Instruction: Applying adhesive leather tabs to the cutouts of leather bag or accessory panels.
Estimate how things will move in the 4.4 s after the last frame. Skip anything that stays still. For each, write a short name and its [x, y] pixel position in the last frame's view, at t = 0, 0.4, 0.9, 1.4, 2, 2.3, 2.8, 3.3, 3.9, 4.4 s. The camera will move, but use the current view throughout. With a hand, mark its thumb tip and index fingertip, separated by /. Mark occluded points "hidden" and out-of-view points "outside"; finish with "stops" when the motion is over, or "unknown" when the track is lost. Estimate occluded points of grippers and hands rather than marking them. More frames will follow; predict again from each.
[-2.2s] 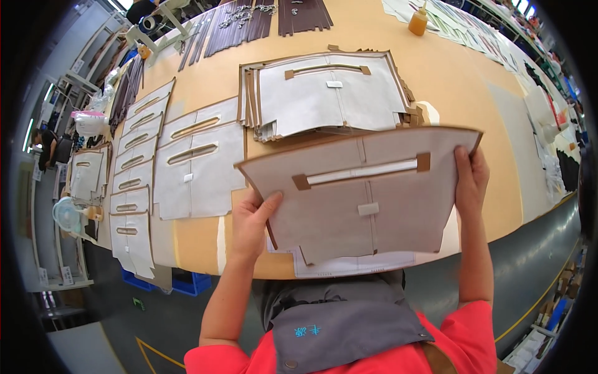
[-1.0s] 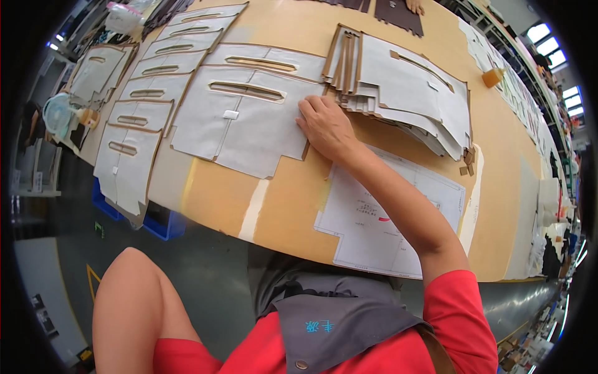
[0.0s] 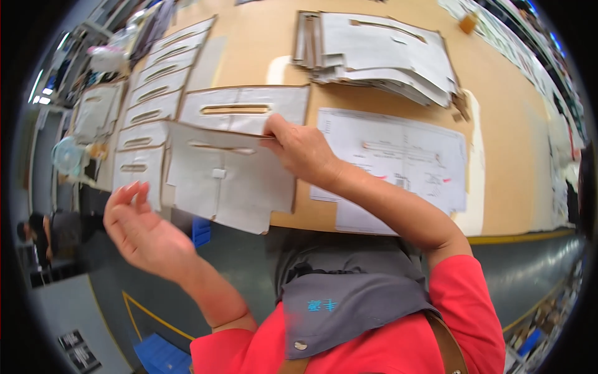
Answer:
grey slotted panel with brown trim: [227, 175] [387, 179] [400, 182] stops
small brown leather tab: hidden hidden hidden hidden hidden hidden [462, 115] [475, 130] [437, 164] [427, 197]
left hand: [116, 209]/[120, 185] [312, 158]/[315, 144] [340, 168]/[351, 153] [335, 168]/[351, 153] [333, 167]/[350, 152] [332, 169]/[347, 149] [336, 169]/[352, 155] [338, 171]/[352, 155] [408, 183]/[408, 168] [424, 202]/[421, 193]
right hand: [272, 138]/[281, 130] [452, 143]/[453, 142] [459, 149]/[462, 136] [456, 173]/[459, 162] [449, 182]/[448, 169] [463, 142]/[464, 134] [460, 122]/[459, 118] [478, 135]/[478, 129] [443, 168]/[442, 168] [435, 195]/[434, 189]

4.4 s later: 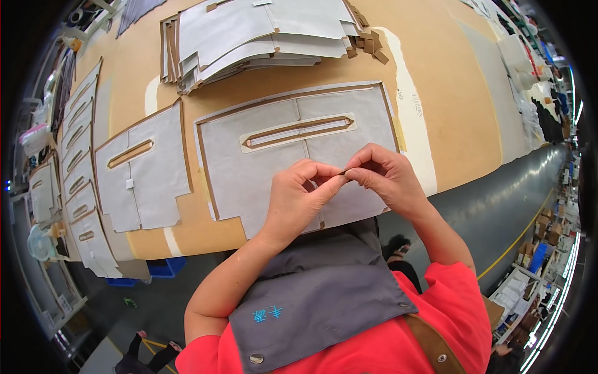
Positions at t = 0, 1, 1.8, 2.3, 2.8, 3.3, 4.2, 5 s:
small brown leather tab: [344, 173] [353, 125] [352, 125] [353, 124] [354, 124] [351, 123] [348, 124] [351, 120]
left hand: [341, 181]/[337, 170] [350, 172]/[353, 149] [349, 170]/[354, 148] [350, 171]/[354, 149] [350, 170]/[356, 149] [350, 169]/[356, 148] [347, 110]/[335, 98] [311, 151]/[312, 143]
right hand: [353, 169]/[351, 161] [356, 112]/[362, 120] [355, 113]/[361, 120] [356, 114]/[362, 120] [356, 114]/[363, 118] [354, 114]/[362, 116] [362, 147]/[356, 127] [333, 140]/[335, 139]

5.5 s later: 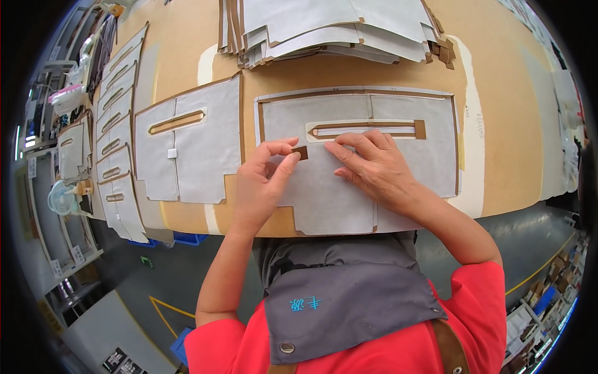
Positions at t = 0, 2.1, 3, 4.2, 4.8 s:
small brown leather tab: [300, 152] [308, 135] stops
left hand: [295, 158]/[292, 154] [301, 132]/[296, 135] [300, 133]/[297, 135] [318, 159]/[312, 129] [318, 154]/[310, 122]

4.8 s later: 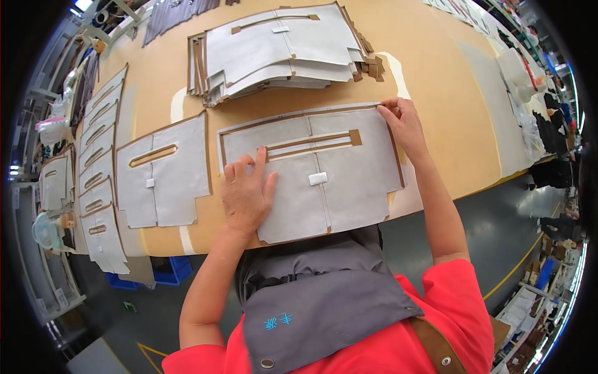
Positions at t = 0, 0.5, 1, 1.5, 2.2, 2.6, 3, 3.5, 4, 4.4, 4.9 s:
grey slotted panel with brown trim: [316, 174] [321, 155] [276, 46] stops
grey slotted panel with brown trim: [160, 178] [160, 178] [160, 178] [155, 183] [306, 180] [316, 177] [321, 177] [316, 178] stops
small brown leather tab: [355, 137] [390, 110] [313, 20] stops
small brown leather tab: [263, 154] [244, 141] [233, 33] stops
small brown leather tab: hidden hidden hidden hidden hidden hidden hidden hidden hidden [373, 70] [335, 143]
left hand: [272, 175]/[262, 148] [227, 158]/[227, 147] [199, 71]/[186, 69] [205, 185]/[201, 183] [248, 185]/[242, 170] [261, 180]/[257, 162] [261, 181]/[259, 162] [256, 182]/[256, 163] [256, 184]/[249, 166] [255, 184]/[251, 166] [293, 172]/[291, 152]
right hand: [382, 107]/[385, 106] [428, 96]/[426, 85] [352, 7]/outside [248, 132]/[242, 127] [379, 144]/[380, 121] [387, 140]/[395, 115] [389, 141]/[398, 113] [375, 156]/[372, 146] [385, 114]/[389, 106] [374, 72]/[383, 63] [347, 136]/[346, 137]

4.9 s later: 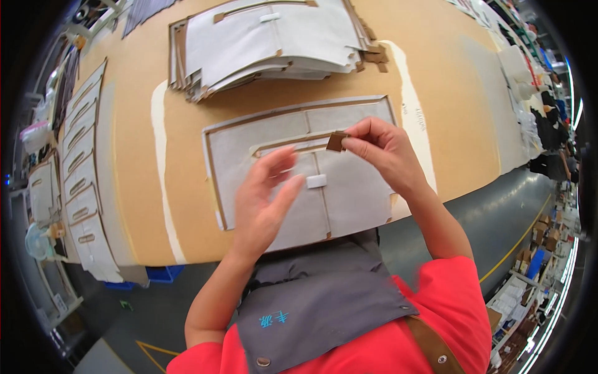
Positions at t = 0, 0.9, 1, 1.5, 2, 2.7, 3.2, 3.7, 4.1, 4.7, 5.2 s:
small brown leather tab: [336, 141] [342, 162] [344, 174] [344, 183] [380, 143] [376, 148] [360, 137] stops
left hand: [291, 175]/[288, 152] [314, 162]/[330, 169] [322, 169]/[334, 176] [337, 183]/[339, 184] [342, 173]/[342, 175] [361, 172]/[360, 161] [347, 175]/[352, 162] stops
right hand: [351, 134]/[349, 135] [353, 165]/[352, 160] [357, 174]/[356, 167] [353, 176]/[349, 169] [387, 151]/[388, 144] [381, 147]/[378, 145] [364, 127]/[368, 134] stops

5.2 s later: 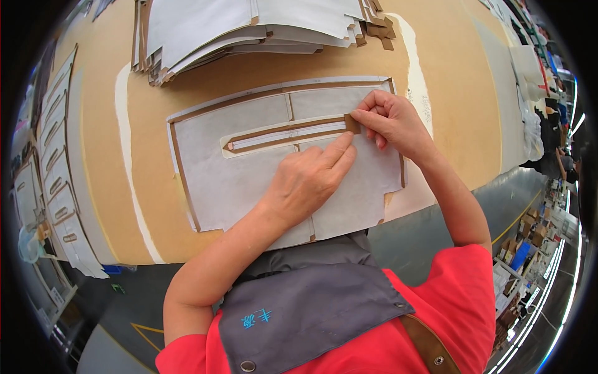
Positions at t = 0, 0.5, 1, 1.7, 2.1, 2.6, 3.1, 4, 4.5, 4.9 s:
small brown leather tab: hidden hidden hidden [299, 165] [290, 171] [222, 164] [231, 148] [229, 145] stops
left hand: [332, 167]/[345, 151] [340, 158]/[350, 144] [354, 111]/[335, 99] [251, 124]/[311, 130] [281, 179]/[283, 162] [212, 165]/[212, 164] [222, 142]/[217, 147] stops
right hand: [355, 113]/[364, 118] [359, 113]/[367, 111] [353, 158]/[349, 130] [317, 166]/[307, 145] [299, 174]/[301, 169] [272, 185]/[258, 165] [276, 189]/[258, 167] unknown

